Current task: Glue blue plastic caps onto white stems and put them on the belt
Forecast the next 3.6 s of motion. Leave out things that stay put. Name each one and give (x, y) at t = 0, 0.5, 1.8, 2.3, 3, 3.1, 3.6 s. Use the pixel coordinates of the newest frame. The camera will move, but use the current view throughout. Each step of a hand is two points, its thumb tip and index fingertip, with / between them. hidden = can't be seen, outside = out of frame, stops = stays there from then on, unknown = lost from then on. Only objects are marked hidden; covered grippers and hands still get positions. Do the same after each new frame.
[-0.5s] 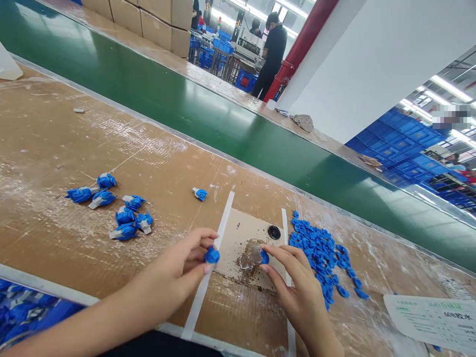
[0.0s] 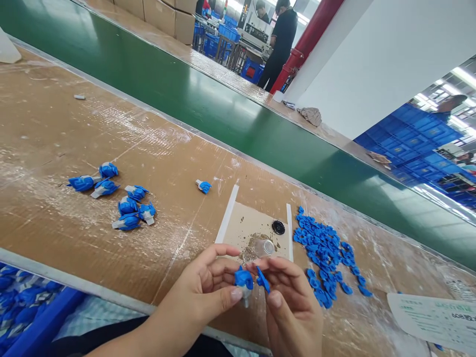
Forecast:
blue plastic body with white stem: (244, 282) (238, 282) hidden hidden (159, 204) stops
small blue plastic cap: (263, 279) (242, 281) hidden hidden hidden hidden hidden
blue plastic body with white stem: (204, 186) (204, 186) (204, 186) (215, 218) (240, 286) (236, 284) (232, 282)
small blue plastic cap: hidden hidden hidden hidden (274, 250) (272, 247) (263, 279)
left hand: (247, 288)/(240, 256) (241, 272)/(235, 257) (165, 214)/(180, 209) (202, 191)/(204, 193) (242, 278)/(240, 274) (241, 282)/(238, 276) (234, 281)/(234, 257)
right hand: (271, 291)/(269, 261) (239, 293)/(246, 272) (310, 252)/(302, 251) (306, 255)/(298, 253) (274, 255)/(276, 242) (270, 251)/(270, 239) (271, 291)/(273, 270)

